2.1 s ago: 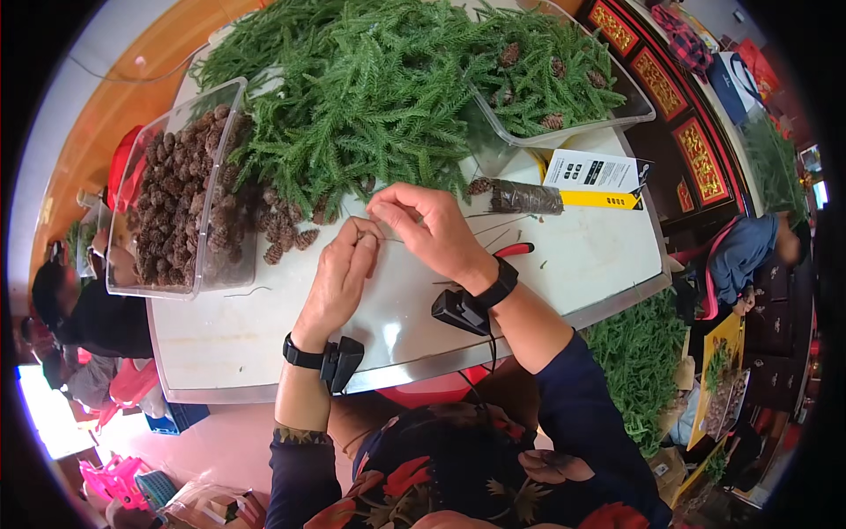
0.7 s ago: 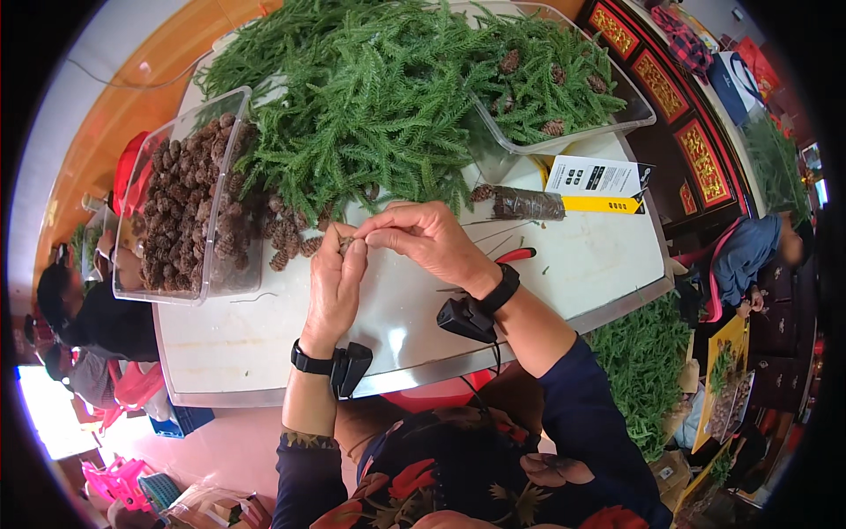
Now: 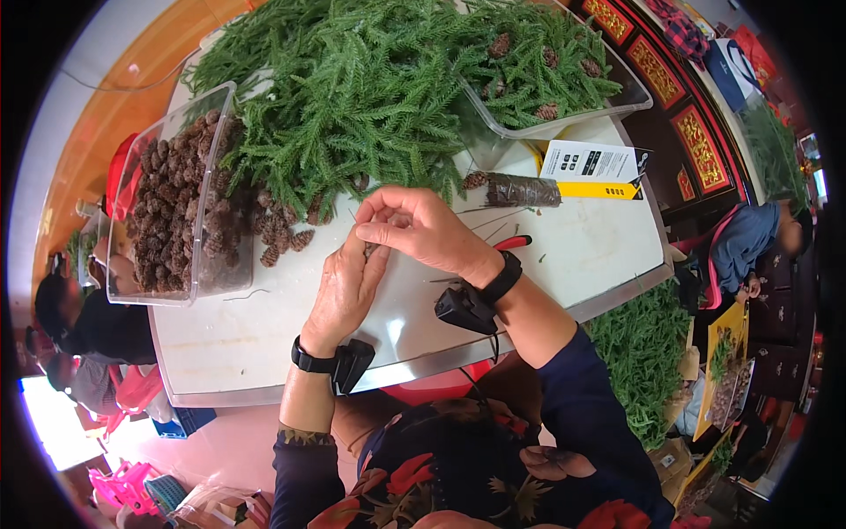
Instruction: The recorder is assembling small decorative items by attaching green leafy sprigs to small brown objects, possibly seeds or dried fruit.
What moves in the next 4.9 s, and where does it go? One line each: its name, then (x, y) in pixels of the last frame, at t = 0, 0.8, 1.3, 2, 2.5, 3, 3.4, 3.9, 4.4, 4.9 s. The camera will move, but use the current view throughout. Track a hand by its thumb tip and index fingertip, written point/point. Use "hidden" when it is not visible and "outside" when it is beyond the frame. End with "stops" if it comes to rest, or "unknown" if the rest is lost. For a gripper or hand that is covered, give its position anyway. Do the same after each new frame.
small brown pine cone: (369, 247) (386, 240) (346, 240) (331, 232) (334, 238) (332, 243) (339, 241) (345, 244) (361, 248) (363, 250)
thin metal wire: (358, 231) (387, 229) (367, 231) (348, 225) (343, 226) (334, 225) hidden hidden hidden hidden
left hand: (386, 249)/(379, 225) (396, 245)/(384, 231) (359, 237)/(356, 233) (340, 227)/(344, 221) (343, 233)/(340, 230) (342, 236)/(351, 239) (348, 235)/(363, 228) (356, 239)/(366, 227) (343, 231)/(378, 229) (351, 238)/(372, 238)
right hand: (360, 233)/(363, 232) (378, 215)/(374, 216) (365, 207)/(357, 207) (355, 220)/(354, 222) (359, 223)/(360, 224) (352, 234)/(329, 221) (356, 225)/(336, 222) (356, 228)/(344, 228) (362, 221)/(352, 226) (366, 221)/(362, 224)

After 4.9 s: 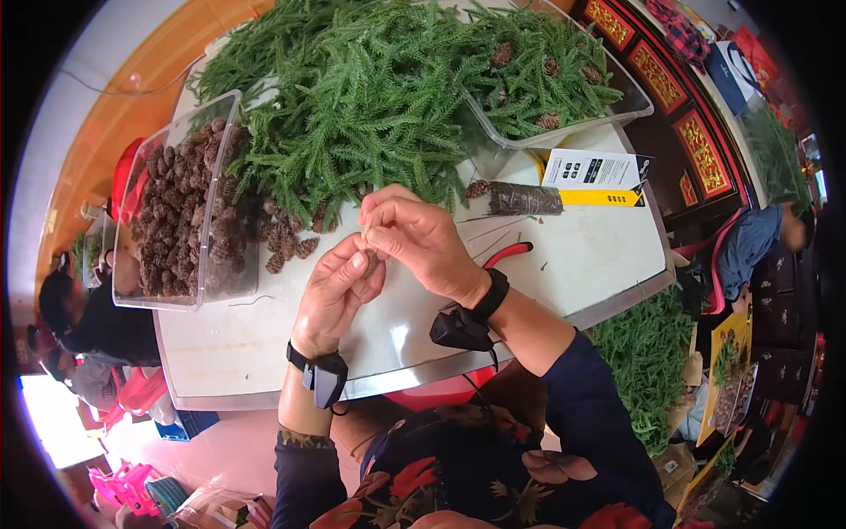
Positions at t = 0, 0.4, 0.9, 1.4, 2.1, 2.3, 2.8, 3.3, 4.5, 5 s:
left hand: (359, 251)/(379, 250) (355, 242)/(369, 240) (364, 245)/(383, 243) (360, 243)/(373, 247) (358, 245)/(373, 253) (362, 241)/(376, 249) (368, 239)/(382, 249) (371, 235)/(383, 243) (358, 239)/(369, 252) (356, 243)/(374, 244)
right hand: (373, 235)/(369, 238) (366, 239)/(363, 239) (377, 239)/(376, 238) (374, 235)/(370, 237) (373, 238)/(372, 241) (375, 237)/(374, 236) (384, 229)/(385, 233) (391, 224)/(391, 232) (385, 235)/(381, 227) (382, 239)/(379, 231)

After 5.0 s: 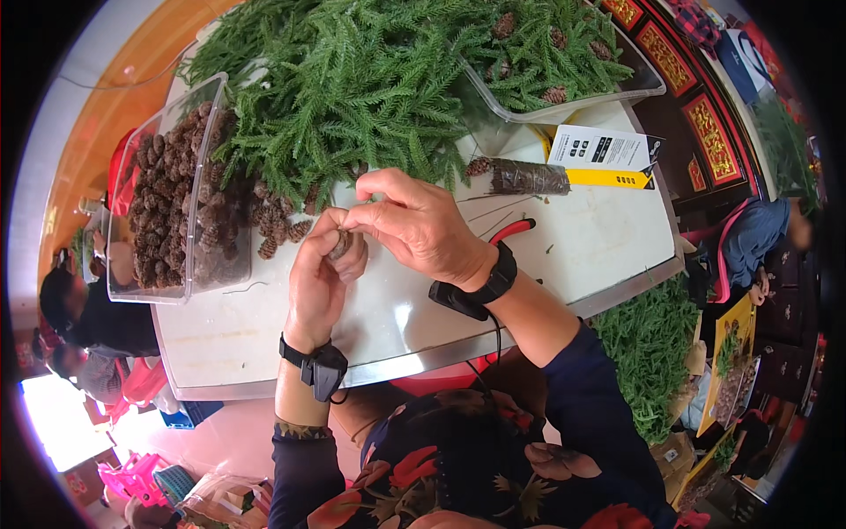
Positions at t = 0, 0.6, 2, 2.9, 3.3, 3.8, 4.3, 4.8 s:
small brown pine cone: (340, 245) (331, 249) (327, 239) (341, 239) (328, 232) (321, 239) (333, 235) (289, 242)
thin metal wire: hidden hidden (354, 233) (357, 232) (346, 217) (330, 222) (337, 205) (291, 214)
left hand: (330, 231)/(351, 231) (327, 233)/(340, 233) (325, 236)/(320, 212) (340, 237)/(332, 206) (323, 231)/(311, 206) (315, 233)/(309, 206) (338, 231)/(326, 201) (288, 236)/(291, 206)
right hand: (359, 226)/(353, 217) (349, 234)/(341, 227) (358, 209)/(345, 194) (361, 238)/(357, 226) (355, 207)/(347, 189) (330, 226)/(332, 227) (345, 207)/(357, 213) (299, 223)/(299, 226)

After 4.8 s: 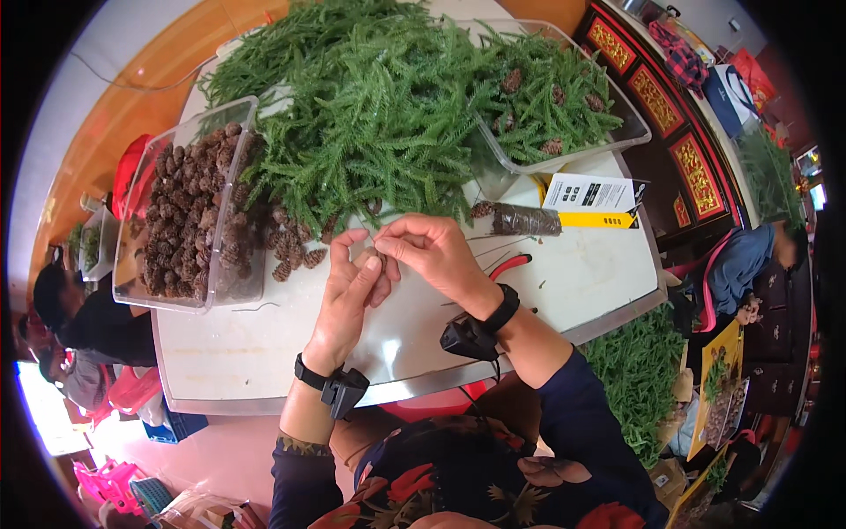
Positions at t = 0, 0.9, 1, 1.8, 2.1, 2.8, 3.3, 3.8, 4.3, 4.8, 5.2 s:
small brown pine cone: (369, 261) outside outside outside outside outside outside outside outside outside outside
thin metal wire: (373, 239) outside outside outside outside hidden hidden hidden hidden hidden hidden
left hand: (373, 256)/(368, 233) outside/(267, 524) outside unknown
right hand: (381, 247)/(378, 249) outside outside outside outside outside outside outside outside outside outside

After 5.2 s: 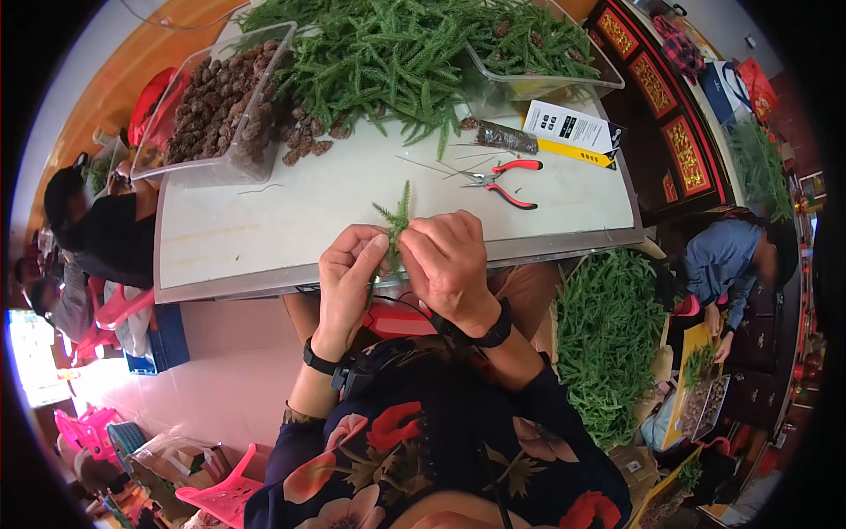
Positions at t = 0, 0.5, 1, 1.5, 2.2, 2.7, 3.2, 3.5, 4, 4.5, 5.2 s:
green leafy sprig: (395, 227) (374, 234) (380, 228) (388, 225) (393, 225) (412, 247) (434, 279) (428, 278) (432, 290) (423, 317) (435, 273)
left hand: (383, 242)/(390, 238) (356, 232)/(360, 240) (363, 232)/(370, 234) (375, 236)/(377, 239) (382, 237)/(378, 238) (397, 249)/(401, 254) (410, 262)/(415, 268) (408, 263)/(411, 267) (409, 270)/(415, 278) (401, 285)/(418, 287) (421, 269)/(421, 266)
right hand: (409, 245)/(407, 238) (399, 252)/(391, 232) (396, 257)/(395, 235) (402, 259)/(403, 237) (402, 266)/(402, 241) (434, 227)/(433, 216) (421, 257)/(419, 247) (415, 257)/(422, 248) (431, 258)/(428, 241) (422, 277)/(417, 265) (433, 250)/(443, 245)

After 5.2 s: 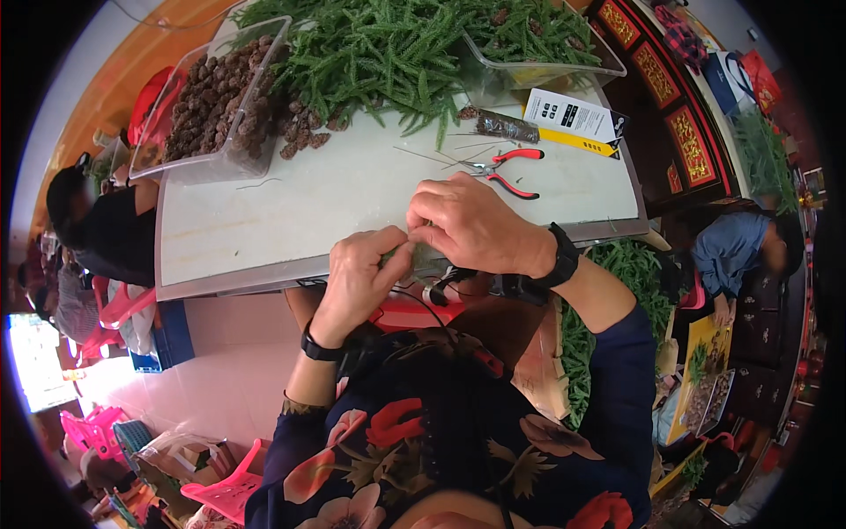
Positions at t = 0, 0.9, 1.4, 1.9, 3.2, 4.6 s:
green leafy sprig: (422, 262) (400, 253) (390, 267) (376, 310) (370, 326) (356, 312)
red-handled pliers: (500, 171) (497, 173) (503, 186) (435, 235) (436, 244) (412, 238)
left hand: (407, 258)/(407, 255) (379, 242)/(385, 229) (366, 237)/(377, 230) (360, 256)/(372, 253) (365, 274)/(382, 273) (350, 269)/(361, 267)
right hand: (417, 238)/(428, 232) (500, 202)/(505, 158) (522, 199)/(521, 175) (459, 239)/(442, 217) (447, 241)/(440, 227) (430, 244)/(425, 218)

